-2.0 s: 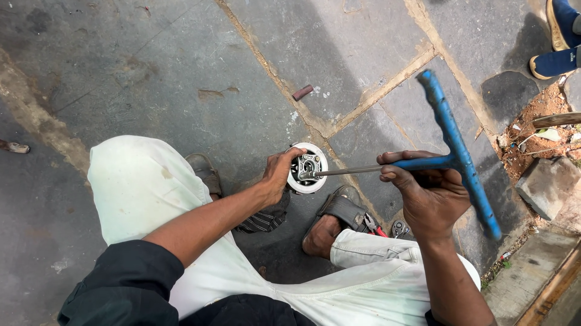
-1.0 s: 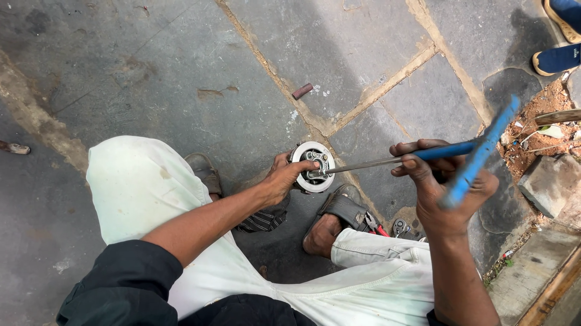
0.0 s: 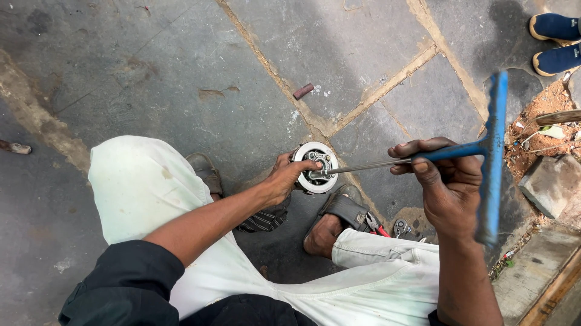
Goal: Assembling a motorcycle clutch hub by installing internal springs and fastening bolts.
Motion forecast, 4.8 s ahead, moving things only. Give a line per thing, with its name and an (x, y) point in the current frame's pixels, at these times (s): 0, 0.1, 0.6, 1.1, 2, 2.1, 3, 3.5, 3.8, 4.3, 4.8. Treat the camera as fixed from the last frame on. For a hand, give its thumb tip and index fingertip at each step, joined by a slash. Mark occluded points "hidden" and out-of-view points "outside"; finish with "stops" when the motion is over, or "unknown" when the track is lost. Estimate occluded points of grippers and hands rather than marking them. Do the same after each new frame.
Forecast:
blue T-handle socket wrench: (449, 153) (445, 151) (444, 148) (440, 149) (434, 179) (435, 169) (437, 175) (430, 174) (427, 169) (414, 190) (425, 200)
round silver clutch hub: (315, 168) (315, 167) (315, 166) (313, 168) (312, 172) (312, 171) (312, 170) (305, 166) (300, 165) (294, 169) (306, 172)
left hand: (317, 166)/(316, 161) (317, 166)/(315, 161) (318, 165)/(316, 161) (316, 167)/(314, 162) (316, 170)/(314, 165) (316, 170)/(313, 166) (315, 169)/(311, 164) (310, 166)/(307, 160) (305, 164)/(301, 157) (298, 171)/(294, 162) (309, 173)/(306, 166)
right hand: (418, 163)/(420, 145) (417, 158)/(420, 146) (420, 157)/(423, 134) (413, 158)/(425, 144) (507, 204)/(461, 176) (504, 189)/(460, 172) (478, 181)/(483, 154) (464, 152)/(462, 157) (427, 138)/(481, 119) (437, 152)/(425, 172) (490, 156)/(450, 189)

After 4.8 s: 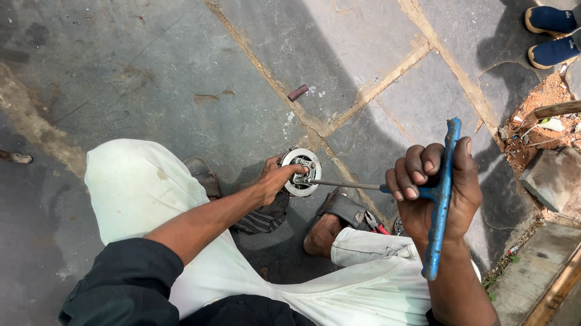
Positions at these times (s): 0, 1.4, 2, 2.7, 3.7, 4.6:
blue T-handle socket wrench: (411, 191) (408, 166) (405, 154) (407, 171) (406, 159) (392, 168)
right hand: (472, 144)/(433, 179) (444, 177)/(449, 165) (404, 173)/(429, 150) (459, 208)/(425, 156) (436, 154)/(451, 136) (400, 158)/(408, 151)

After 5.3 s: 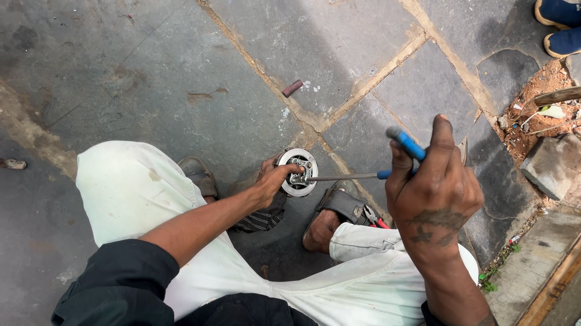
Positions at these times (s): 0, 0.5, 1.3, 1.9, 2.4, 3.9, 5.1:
blue T-handle socket wrench: (395, 174) (406, 176) (429, 169) (426, 165) (425, 145) (418, 165) (419, 159)
round silver clutch hub: (298, 172) (301, 167) (303, 167) (303, 171) (304, 172) (306, 177) (309, 180)
left hand: (300, 172)/(299, 164) (304, 168)/(281, 156) (309, 166)/(302, 156) (311, 171)/(303, 162) (313, 172)/(306, 163) (312, 180)/(306, 172) (315, 180)/(310, 173)
right hand: (395, 144)/(439, 116) (418, 138)/(435, 146) (470, 137)/(469, 145) (438, 179)/(431, 146) (422, 137)/(469, 103) (448, 157)/(445, 126) (473, 169)/(450, 149)

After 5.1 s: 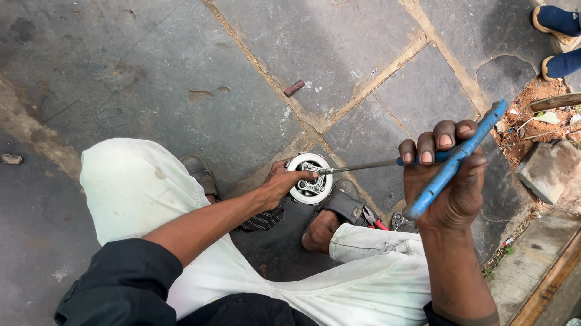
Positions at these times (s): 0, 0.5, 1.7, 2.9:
blue T-handle socket wrench: (425, 158) (425, 176) (421, 162) (410, 161)
round silver clutch hub: (309, 177) (310, 178) (305, 174) (297, 170)
left hand: (315, 177)/(310, 171) (316, 179)/(312, 170) (310, 175)/(307, 169) (301, 171)/(297, 162)
right hand: (480, 170)/(456, 149) (467, 197)/(467, 174) (435, 147)/(462, 139) (420, 134)/(449, 107)

